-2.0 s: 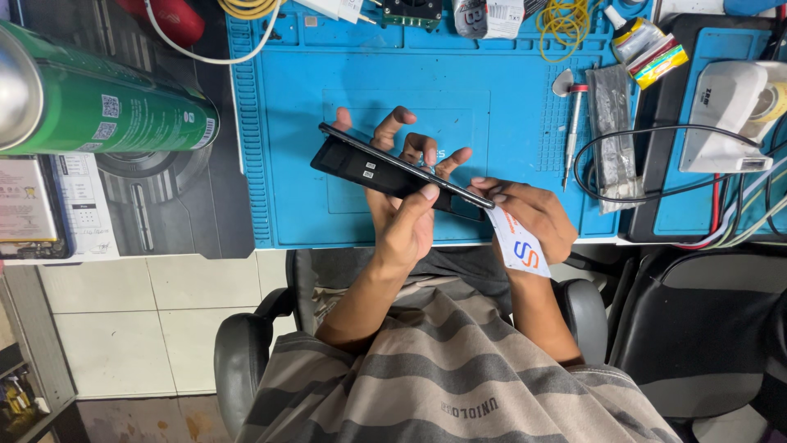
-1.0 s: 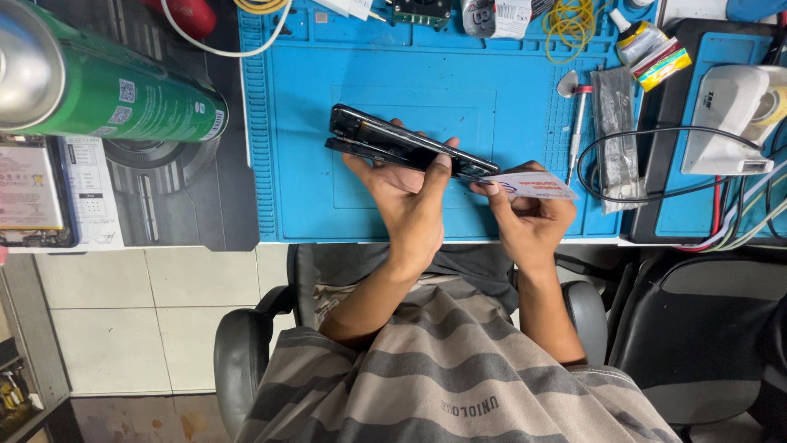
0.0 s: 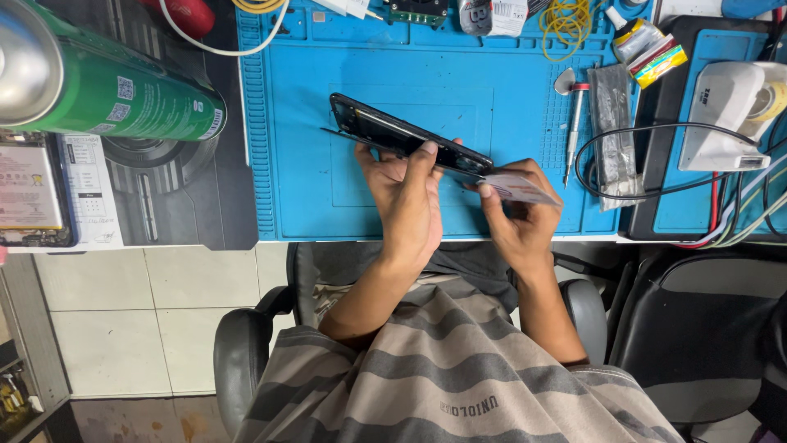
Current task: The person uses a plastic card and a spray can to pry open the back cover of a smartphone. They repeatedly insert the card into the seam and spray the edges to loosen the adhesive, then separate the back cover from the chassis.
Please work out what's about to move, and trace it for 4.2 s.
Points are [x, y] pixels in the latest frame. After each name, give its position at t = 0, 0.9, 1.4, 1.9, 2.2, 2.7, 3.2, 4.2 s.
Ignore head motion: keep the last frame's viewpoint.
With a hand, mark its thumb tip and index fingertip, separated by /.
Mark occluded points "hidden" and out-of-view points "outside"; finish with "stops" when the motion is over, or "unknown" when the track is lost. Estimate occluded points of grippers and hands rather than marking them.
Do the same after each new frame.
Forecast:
black smartphone: [409, 135] [472, 176] [466, 157] [466, 155] [469, 159] [306, 200] [217, 234] [251, 216]
black phone back cover: [396, 151] [470, 180] [463, 161] [466, 161] [468, 170] [307, 205] [219, 237] [253, 219]
white plastic product certificate card: [519, 188] [530, 109] [514, 86] [516, 129] [533, 147] [315, 117] [172, 170] [217, 149]
green spray can: [107, 81] [107, 81] [107, 81] [107, 81] [107, 81] [107, 81] [182, 138] [325, 246]
left hand: [430, 145]/[384, 115] [490, 230]/[423, 126] [466, 185]/[449, 119] [462, 171]/[455, 133] [460, 175]/[455, 141] [353, 222]/[257, 173] [266, 240]/[166, 224] [291, 222]/[199, 203]
right hand: [480, 185]/[488, 180] [537, 174]/[553, 159] [508, 140]/[516, 122] [503, 151]/[506, 137] [508, 165]/[509, 156] [385, 83]/[339, 59] unknown

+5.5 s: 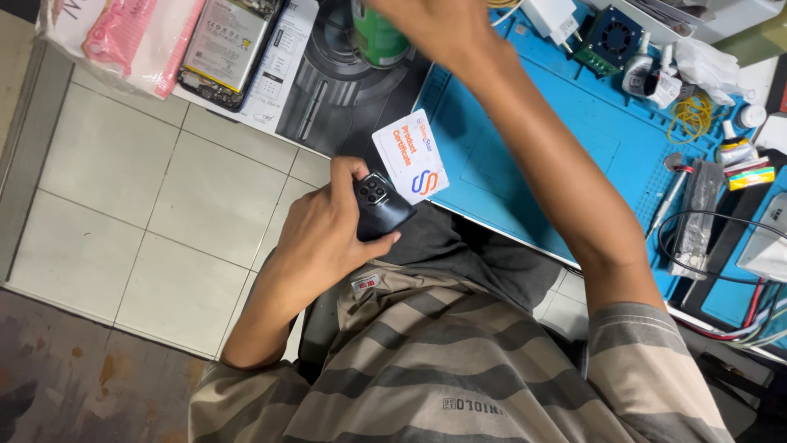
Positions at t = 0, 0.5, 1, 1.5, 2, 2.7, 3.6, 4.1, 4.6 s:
black smartphone: [381, 204] [482, 192] [599, 193] [612, 185] [604, 168] [570, 152] [550, 162] [538, 177] [539, 180]
black phone back cover: [381, 208] [481, 196] [597, 196] [609, 188] [599, 175] [564, 156] [541, 164] [537, 180] [544, 183]
white plastic product certificate card: [409, 156] [558, 180] [666, 204] [662, 186] [667, 194] [622, 221] [604, 225] [587, 243] [587, 240]
left hand: [395, 233]/[357, 169] [486, 220]/[480, 155] [579, 223]/[609, 162] [592, 214]/[622, 154] [595, 201]/[605, 139] [571, 194]/[551, 130] [566, 191]/[565, 171] [548, 205]/[550, 190] [556, 218]/[559, 189]

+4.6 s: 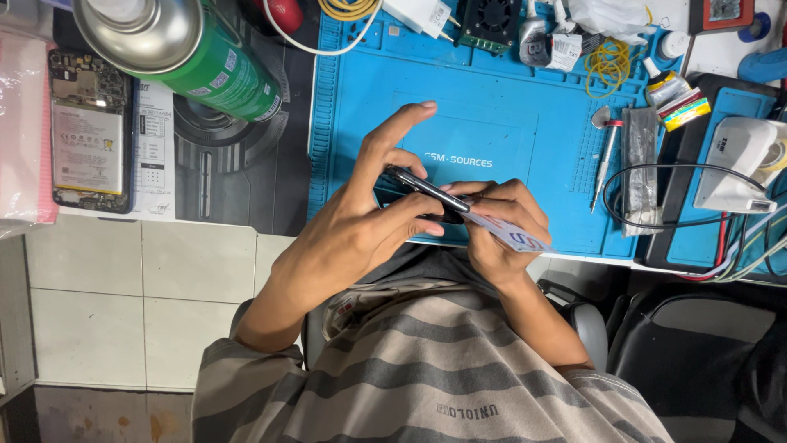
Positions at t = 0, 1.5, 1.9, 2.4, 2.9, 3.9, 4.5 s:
black smartphone: [430, 191] [425, 211] [428, 218] [435, 200] [456, 141] [484, 176] [487, 177]
black phone back cover: [424, 203] [430, 235] [428, 247] [427, 242] [438, 231] [403, 134] [400, 134]
white plastic product certificate card: [505, 233] [498, 234] [494, 241] [496, 221] [536, 113] [511, 139] [522, 145]
left hand: [449, 234]/[440, 206] [430, 243]/[431, 223] [412, 248]/[422, 236] [423, 249]/[421, 240] [430, 256]/[423, 241] [366, 174]/[435, 165] [416, 184]/[374, 111]
right hand: [464, 201]/[469, 204] [454, 210]/[455, 212] [448, 220]/[449, 216] [446, 205]/[453, 199] [497, 144]/[505, 132] [506, 163]/[530, 151] [516, 160]/[533, 155]

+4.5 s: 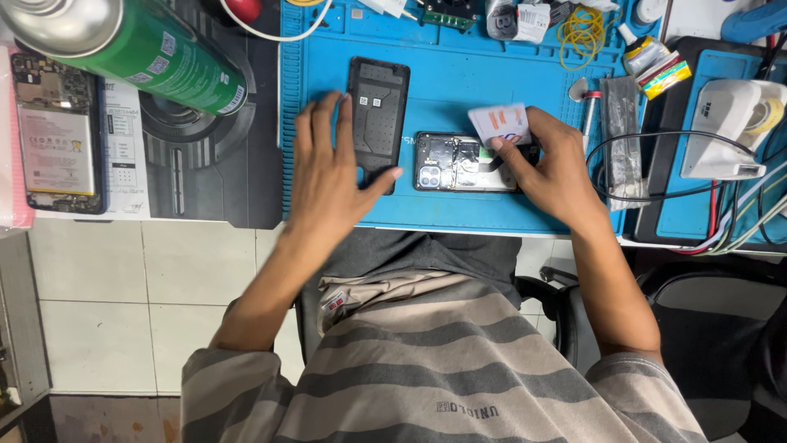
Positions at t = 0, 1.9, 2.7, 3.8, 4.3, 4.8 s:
black smartphone: [473, 162] [504, 169] stops
black phone back cover: [375, 123] [417, 83] [400, 117] [450, 112] [508, 120] [574, 59]
blue rotary glue remover tool: [755, 22] [755, 22] [755, 22] hidden [723, 107] [514, 263]
left hand: [397, 172]/[347, 102] [404, 155]/[375, 52] [430, 110]/[432, 80] [426, 89]/[488, 100] [469, 90]/[552, 114] [498, 54]/[636, 48]
right hand: [496, 141]/[513, 135] outside [509, 156]/[501, 146] unknown

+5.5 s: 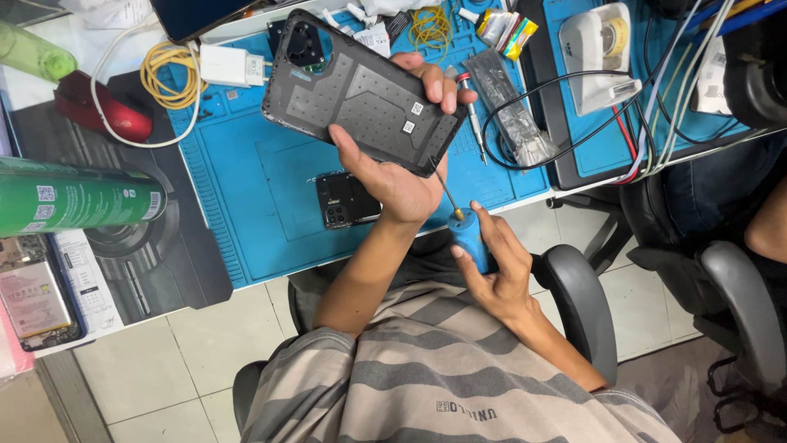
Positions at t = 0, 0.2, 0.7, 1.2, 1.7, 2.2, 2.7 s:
black phone back cover: [364, 95] [365, 89] [369, 91] [365, 95] [356, 100] [349, 105] [350, 108]
blue rotary glue remover tool: [470, 240] [470, 237] [472, 230] [479, 221] [479, 215] [474, 214] [468, 218]
left hand: [326, 131]/[420, 78] [328, 118]/[423, 72] [322, 111]/[423, 77] [316, 112]/[419, 81] [307, 113]/[407, 80] [373, 102]/[406, 78] [370, 109]/[403, 80]
right hand: [456, 246]/[475, 203] [456, 243]/[476, 202] [459, 234]/[481, 194] [467, 227]/[492, 187] [470, 221]/[492, 181] [467, 220]/[487, 180] [462, 224]/[482, 185]

